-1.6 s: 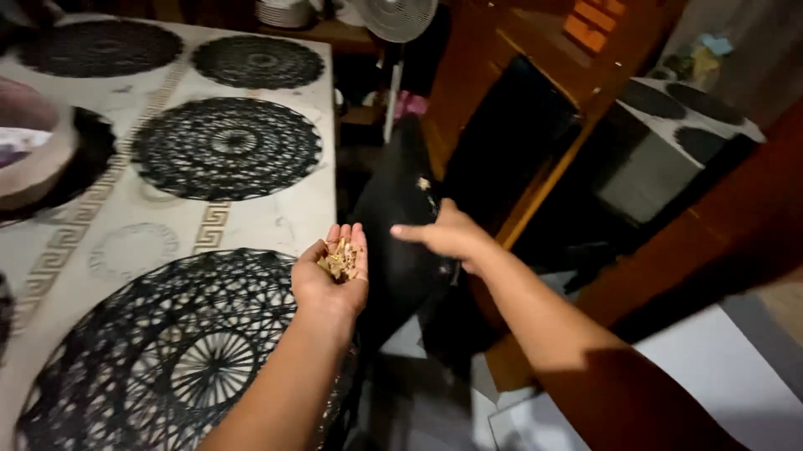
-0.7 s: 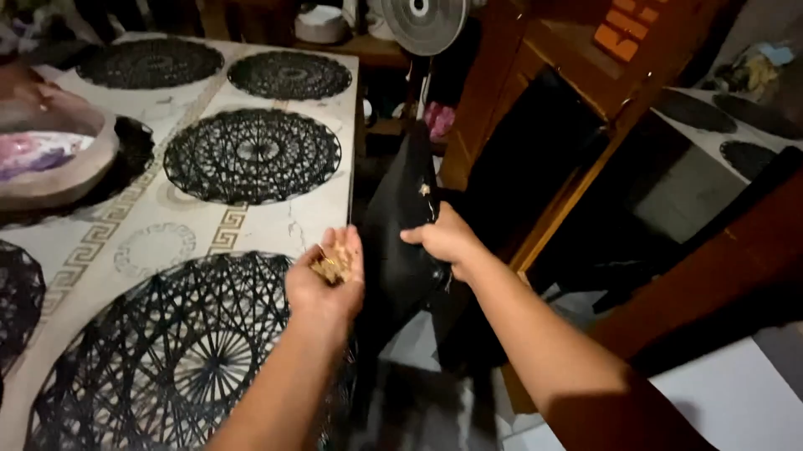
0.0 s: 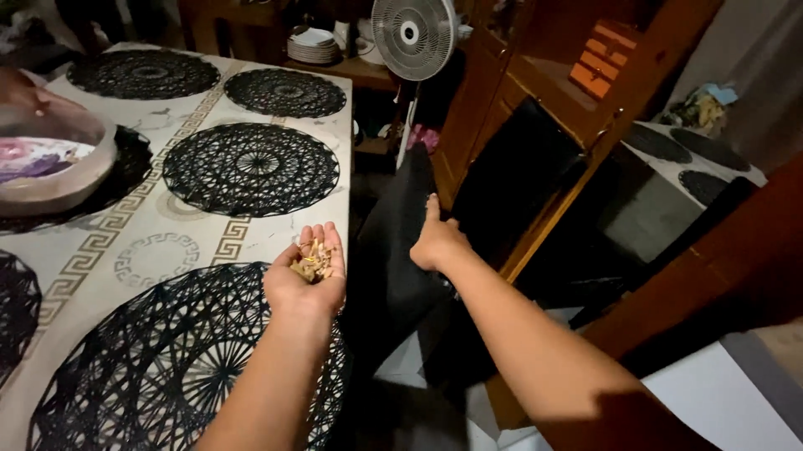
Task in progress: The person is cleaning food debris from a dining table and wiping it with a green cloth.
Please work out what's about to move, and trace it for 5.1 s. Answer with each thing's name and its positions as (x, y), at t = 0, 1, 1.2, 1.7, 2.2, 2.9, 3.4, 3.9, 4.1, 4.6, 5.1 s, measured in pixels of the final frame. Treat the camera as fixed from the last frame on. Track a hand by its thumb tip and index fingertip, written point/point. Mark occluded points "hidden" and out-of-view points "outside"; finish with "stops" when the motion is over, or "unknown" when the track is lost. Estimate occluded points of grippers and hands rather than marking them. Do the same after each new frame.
handful of food scraps: (312, 261) (297, 280) (295, 280) (288, 280) (293, 279) (308, 275) (326, 271) (356, 240) (368, 231) (392, 204) (401, 208)
black padded dining chair: (399, 247) (394, 237) (393, 237) (390, 239) (390, 233) (392, 233) (392, 230) (406, 219) (413, 207) (417, 208) (414, 215)
left hand: (293, 246)/(305, 227) (277, 264)/(291, 242) (275, 265)/(289, 244) (267, 266)/(282, 246) (275, 265)/(287, 246) (289, 257)/(303, 240) (305, 254)/(320, 237) (339, 227)/(347, 213) (350, 220)/(363, 202) (377, 196)/(385, 177) (388, 200)/(391, 177)
right hand: (417, 253)/(438, 194) (388, 261)/(398, 221) (389, 259)/(396, 221) (393, 258)/(398, 221) (389, 256)/(397, 219) (390, 256)/(397, 218) (393, 252)/(399, 213) (398, 245)/(404, 214) (413, 245)/(407, 218) (434, 235)/(423, 211) (437, 246)/(415, 203)

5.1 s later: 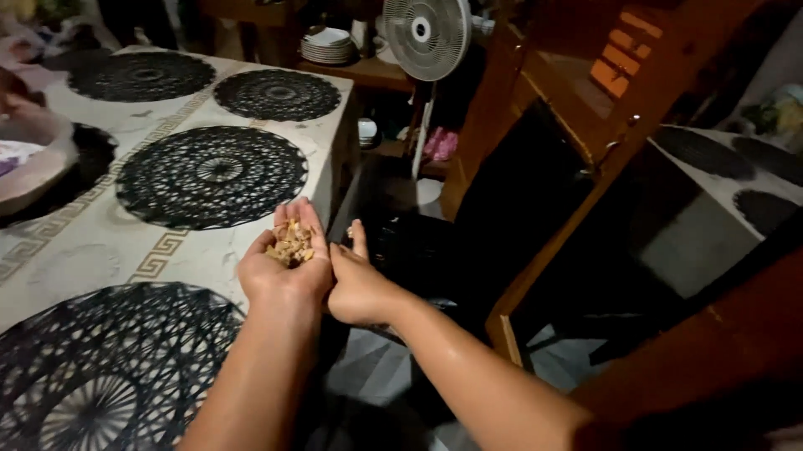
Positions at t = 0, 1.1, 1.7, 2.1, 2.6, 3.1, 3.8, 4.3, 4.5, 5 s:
handful of food scraps: (291, 243) (343, 137) (365, 116) (425, 110) (436, 128) (398, 112) (367, 103) (366, 105) (363, 102) (363, 97)
black padded dining chair: (346, 244) (374, 224) (374, 224) (374, 224) hidden hidden hidden hidden hidden hidden
black padded dining chair: (521, 194) (521, 194) (521, 194) (521, 194) (512, 170) (505, 166) (470, 147) (407, 96) (403, 93) (413, 103)
left hand: (271, 233)/(282, 205) (328, 125)/(332, 108) (350, 100)/(358, 87) (412, 94)/(427, 85) (422, 114)/(434, 108) (386, 99)/(396, 92) (356, 91)/(365, 81) (348, 94)/(359, 83) (346, 91)/(358, 80) (345, 84)/(359, 74)
right hand: (326, 295)/(307, 238) (372, 148)/(355, 134) (394, 144)/(386, 141) (483, 90)/(480, 90) (520, 121)/(537, 119) (511, 120)/(541, 102) (466, 91)/(472, 91) (405, 60)/(406, 55) (403, 56)/(400, 49) (414, 68)/(412, 61)

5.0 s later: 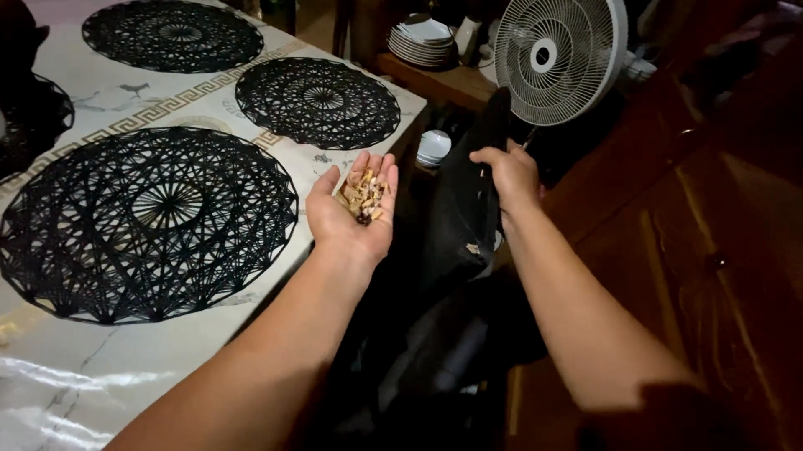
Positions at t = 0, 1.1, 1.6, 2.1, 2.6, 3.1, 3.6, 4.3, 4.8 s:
handful of food scraps: (363, 197) (353, 187) (339, 195) (314, 184) (313, 180) (310, 181) (308, 178) (309, 175) (316, 174)
black padded dining chair: (464, 200) (420, 194) (392, 195) (377, 186) (375, 185) (375, 187) (373, 186) (374, 180) (372, 188)
left hand: (334, 169)/(367, 153) (315, 164)/(354, 144) (303, 168)/(343, 147) (273, 162)/(310, 137) (267, 159)/(304, 134) (268, 160)/(304, 135) (268, 154)/(306, 131) (262, 151)/(303, 128) (280, 156)/(308, 127)
right hand: (478, 155)/(480, 139) (421, 167)/(422, 169) (387, 166)/(404, 150) (374, 152)/(389, 140) (375, 146)/(394, 135) (371, 147)/(394, 137) (370, 147)/(396, 140) (370, 142)/(410, 145) (364, 158)/(345, 163)

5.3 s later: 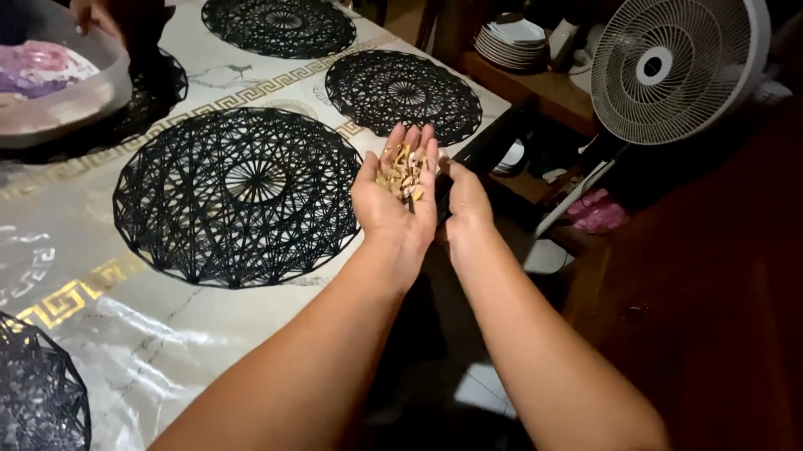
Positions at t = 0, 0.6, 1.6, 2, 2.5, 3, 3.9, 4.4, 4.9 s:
handful of food scraps: (401, 173) (399, 186) outside outside outside outside outside outside (236, 147)
black padded dining chair: (445, 188) (446, 190) (450, 210) stops
green cloth: hidden hidden outside outside outside outside outside outside (240, 46)
large black woven placemat: (38, 388) (38, 388) (38, 388) (38, 388) outside outside outside stops
left hand: (372, 152)/(403, 126) (368, 161)/(404, 136) outside outside outside outside outside outside (196, 126)/(225, 98)
right hand: (446, 154)/(428, 155) (446, 165)/(442, 166) (48, 377)/(52, 309) outside outside outside outside outside outside

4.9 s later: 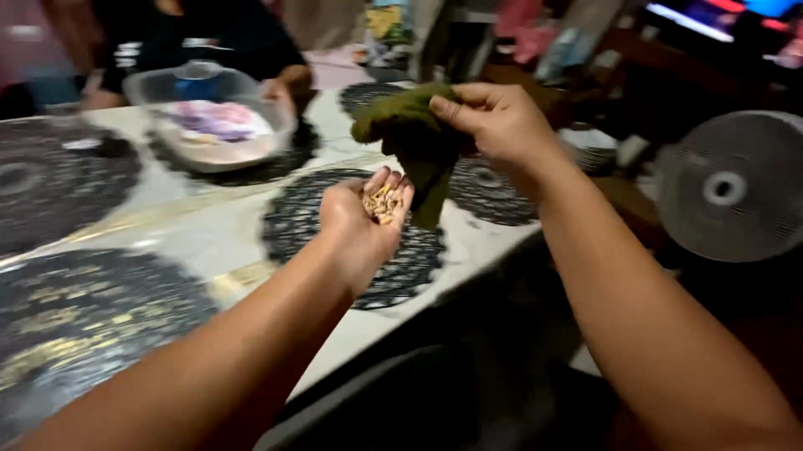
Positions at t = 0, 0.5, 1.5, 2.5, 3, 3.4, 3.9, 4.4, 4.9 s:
handful of food scraps: (383, 202) (539, 184) (574, 141) (524, 116) (480, 110) (464, 101) (435, 81) (414, 56) (413, 50)
green cloth: (414, 140) (580, 133) (599, 98) (533, 91) (488, 89) (476, 80) (435, 57) (413, 22) (421, 38)
left hand: (361, 184)/(385, 168) (528, 168)/(549, 159) (565, 129)/(578, 122) (515, 105)/(522, 98) (470, 100)/(475, 93) (452, 95)/(457, 87) (424, 72)/(427, 66) (406, 47)/(410, 43) (405, 42)/(410, 40)
right hand: (436, 105)/(426, 106) (624, 108)/(609, 107) (637, 49)/(637, 55) (552, 57)/(554, 57) (503, 64)/(500, 67) (490, 47)/(491, 49) (446, 32)/(446, 36) outside/(434, 7) (430, 12)/(436, 16)

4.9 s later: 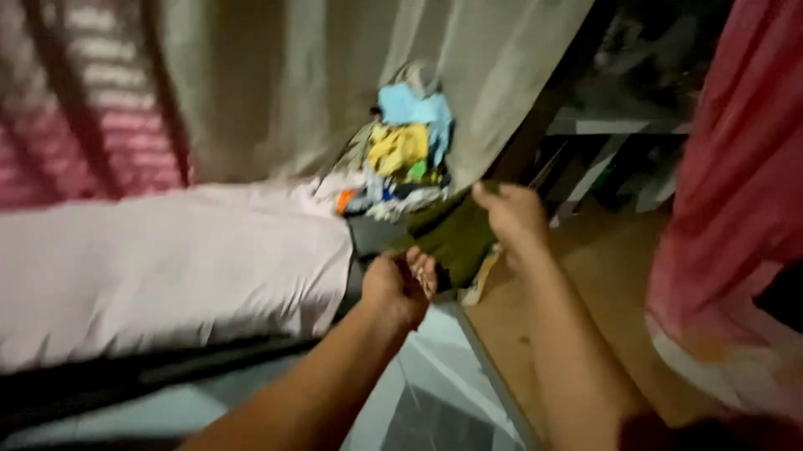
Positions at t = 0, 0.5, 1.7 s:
handful of food scraps: (420, 278) (448, 196) hidden
green cloth: (452, 236) (476, 154) (609, 163)
left hand: (400, 249)/(416, 246) (438, 173)/(449, 174) (582, 158)/(597, 162)
right hand: (483, 181)/(506, 183) (502, 115)/(514, 126) (650, 164)/(656, 161)

